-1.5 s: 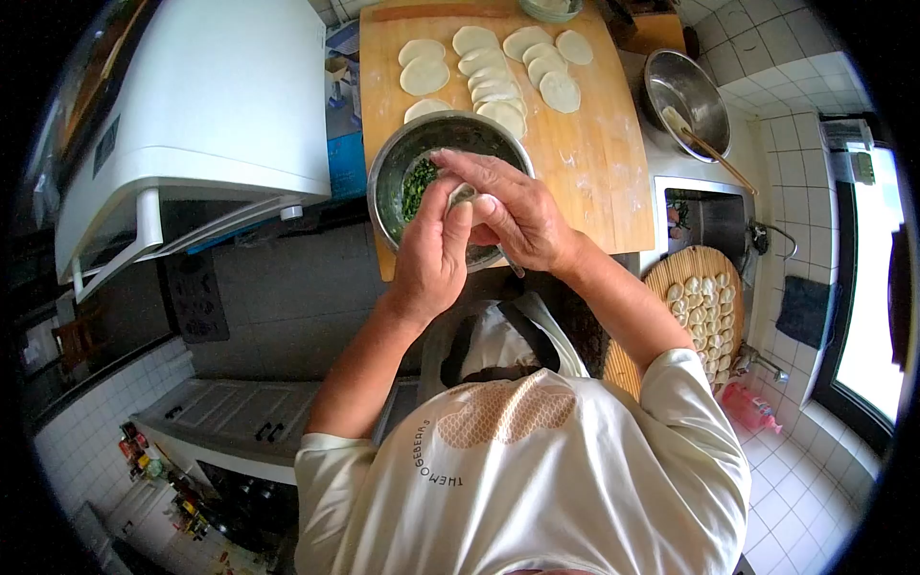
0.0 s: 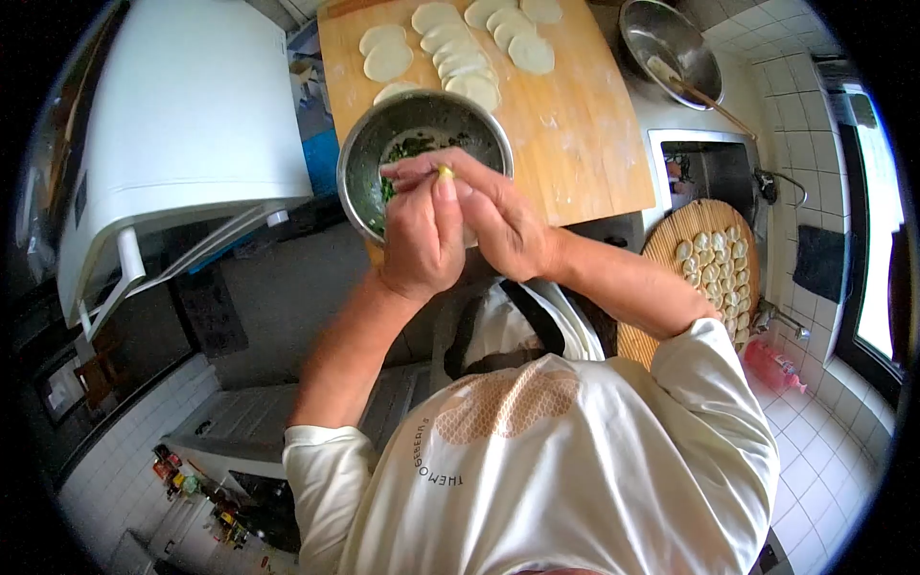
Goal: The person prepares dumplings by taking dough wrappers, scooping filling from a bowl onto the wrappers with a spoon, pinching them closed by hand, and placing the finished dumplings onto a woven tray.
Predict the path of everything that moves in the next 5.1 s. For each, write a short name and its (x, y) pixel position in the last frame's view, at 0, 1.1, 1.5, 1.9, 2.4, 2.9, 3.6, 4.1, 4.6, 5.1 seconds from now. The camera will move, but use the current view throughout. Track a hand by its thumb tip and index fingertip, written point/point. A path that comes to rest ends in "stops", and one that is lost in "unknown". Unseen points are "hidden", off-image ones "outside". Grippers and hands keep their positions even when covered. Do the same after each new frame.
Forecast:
pleated dumpling: (444, 175) (380, 201) (389, 205) (409, 191) (420, 197) (421, 185) (428, 180) (398, 170) (401, 179) (404, 175)
left hand: (448, 175)/(460, 187) (300, 171)/(399, 176) (316, 162)/(417, 168) (323, 172)/(416, 156) (333, 166)/(419, 148) (342, 165)/(420, 148) (344, 161)/(435, 146) (318, 171)/(396, 138) (325, 172)/(400, 148) (328, 165)/(405, 146)
right hand: (464, 185)/(407, 162) (460, 180)/(435, 160) (404, 214)/(377, 183) (414, 187)/(404, 179) (431, 210)/(401, 201) (426, 195)/(406, 185) (430, 208)/(394, 167) (422, 169)/(415, 147) (418, 168)/(409, 150) (437, 160)/(426, 147)

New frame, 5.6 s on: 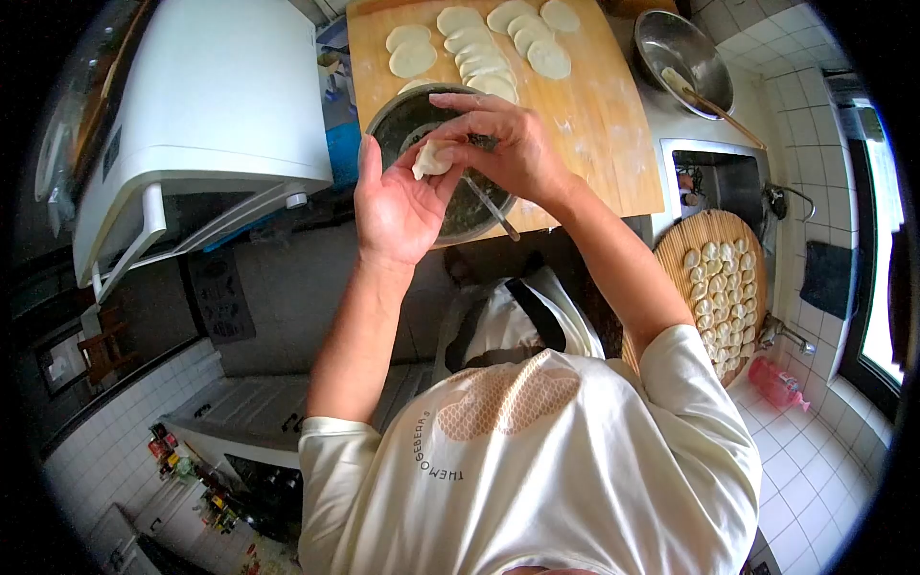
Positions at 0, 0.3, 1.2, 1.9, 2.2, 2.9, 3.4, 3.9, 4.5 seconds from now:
pleated dumpling: (433, 158) (437, 166) (452, 167) (500, 164) (671, 205) (705, 392) (707, 386) (736, 383) hidden
left hand: (365, 139)/(436, 133) (369, 137)/(444, 135) (379, 132)/(458, 129) (425, 114)/(493, 128) (589, 138)/(612, 172) (666, 195)/(669, 200) (652, 196)/(659, 201) (613, 173)/(627, 182) (462, 210)/(493, 205)
right hand: (451, 152)/(437, 134) (456, 161)/(439, 141) (453, 163)/(440, 144) (490, 175)/(475, 150) (654, 180)/(637, 179) (709, 387)/(706, 388) (712, 380)/(709, 384) (747, 299)/(753, 291) (542, 40)/(539, 34)

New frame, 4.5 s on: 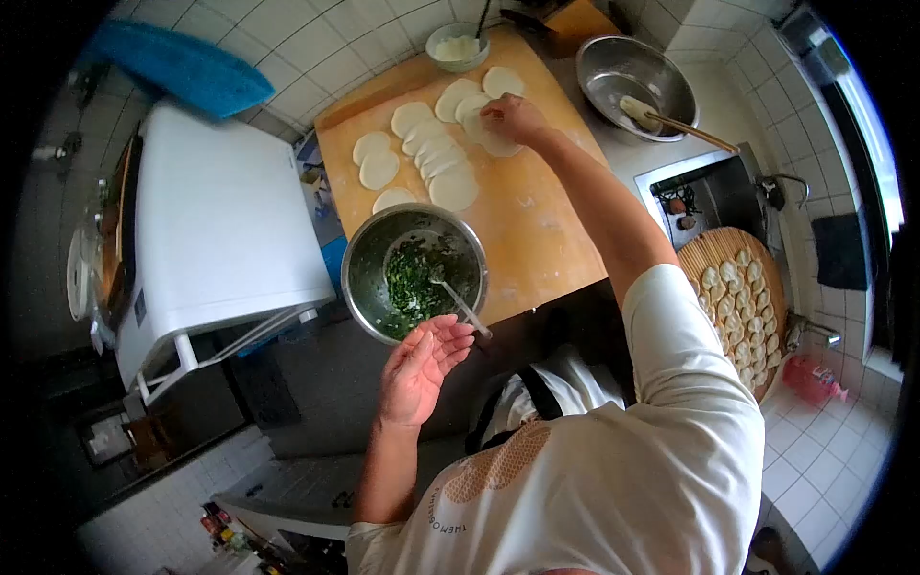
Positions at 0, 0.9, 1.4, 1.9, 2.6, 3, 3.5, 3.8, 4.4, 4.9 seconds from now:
round dough wrapper / dumpling: (500, 135) (410, 275) (363, 335) (369, 348) stops
metal spoon: (460, 305) (460, 305) (460, 305) (447, 305) (458, 285) (443, 263) (461, 276) (458, 290) (452, 281) (450, 268)
left hand: (421, 332)/(450, 318) (381, 269)/(393, 236) (334, 335)/(344, 315) (341, 348)/(354, 328) (348, 338)/(364, 321) stops
right hand: (486, 121)/(484, 115) (499, 236)/(492, 207) (533, 269)/(526, 226) (487, 340)/(456, 328) (497, 298)/(476, 300) (460, 270)/(452, 264) (474, 272)/(470, 269) (471, 275)/(469, 283) (487, 309)/(469, 298) (477, 285)/(460, 273)

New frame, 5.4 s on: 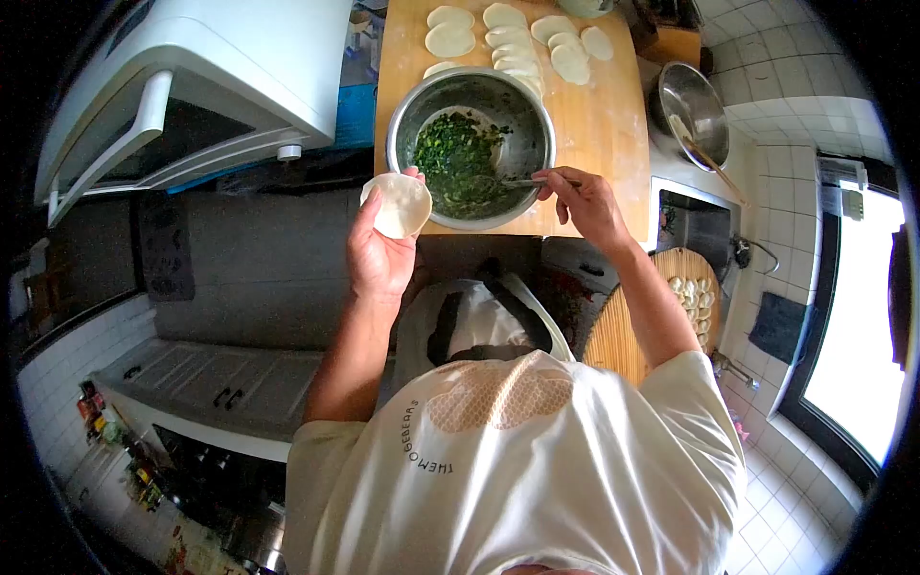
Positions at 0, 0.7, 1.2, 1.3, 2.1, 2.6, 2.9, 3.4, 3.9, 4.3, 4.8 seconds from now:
round dough wrapper / dumpling: (398, 202) (403, 196) (452, 163) (460, 158) (450, 154) (450, 155) (448, 152) (448, 153) (428, 162) (450, 174) (458, 183)
metal spoon: (522, 183) (528, 170) (541, 159) (526, 166) (507, 176) (506, 180) (512, 177) (528, 163) (507, 181) (472, 204) hidden
right hand: (550, 176)/(537, 181) (573, 167)/(553, 169) (603, 167)/(572, 163) (578, 186)/(551, 172) (550, 222)/(541, 203) (555, 221)/(536, 204) (550, 229)/(542, 213) (593, 199)/(563, 179) (526, 218)/(518, 196) (524, 207)/(513, 164) (494, 189)/(484, 155)

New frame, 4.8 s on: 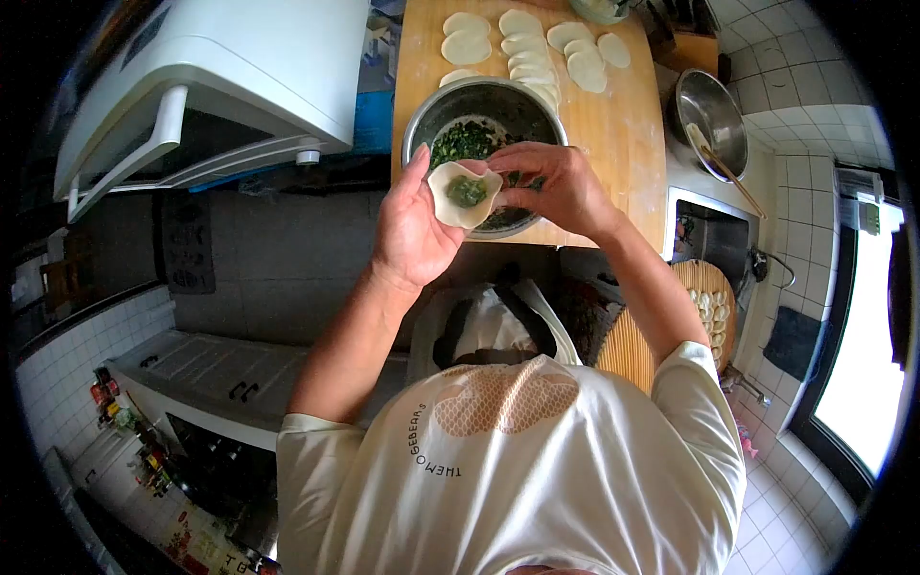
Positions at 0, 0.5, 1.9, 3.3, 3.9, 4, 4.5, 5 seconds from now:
round dough wrapper / dumpling: (464, 194) (468, 191) (479, 189) (503, 179) (485, 186) (483, 190) (480, 184) (505, 178)
left hand: (418, 149)/(477, 162) (426, 147)/(487, 159) (494, 205)/(499, 174) (511, 185)/(509, 158) (502, 198)/(501, 177) (493, 202)/(492, 181) (504, 189)/(501, 175) (511, 176)/(517, 163)
right hand: (500, 200)/(490, 167) (502, 189)/(498, 173) (503, 187)/(503, 157) (520, 177)/(497, 120) (492, 199)/(488, 159) (491, 197)/(484, 163) (498, 185)/(492, 168) (505, 202)/(480, 122)

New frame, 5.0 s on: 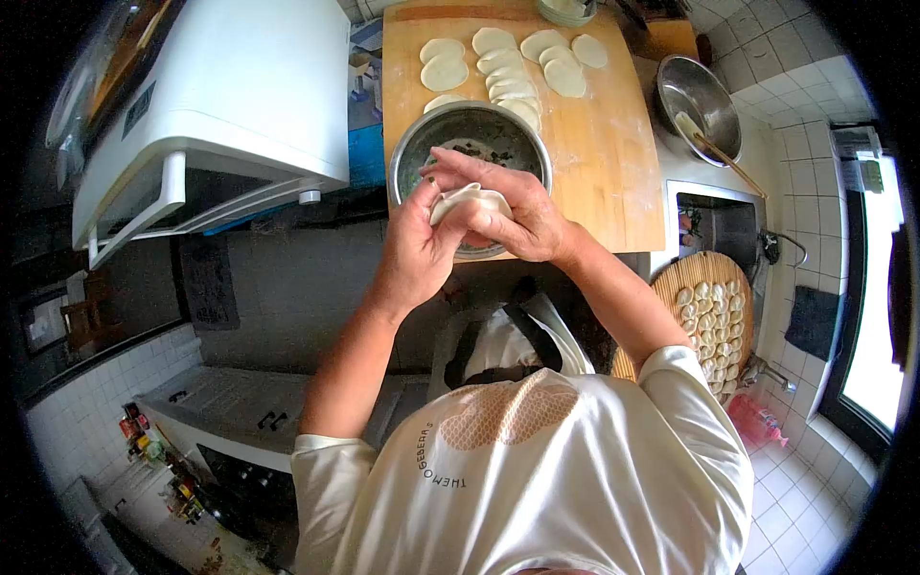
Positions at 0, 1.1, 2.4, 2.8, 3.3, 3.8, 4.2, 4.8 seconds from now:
round dough wrapper / dumpling: (470, 203) (476, 177) (475, 198) (478, 204) (483, 200) (536, 186) (589, 197) (654, 256)
left hand: (473, 200)/(483, 186) (484, 176)/(485, 187) (409, 155)/(488, 168) (417, 152)/(493, 165) (431, 143)/(509, 161) (474, 132)/(550, 161) (559, 153)/(600, 177) (653, 219)/(666, 230)
right hand: (470, 226)/(443, 153) (494, 182)/(450, 160) (483, 207)/(478, 196) (480, 218)/(471, 202) (490, 218)/(481, 205) (554, 210)/(566, 154) (596, 215)/(612, 192) (660, 268)/(673, 252)

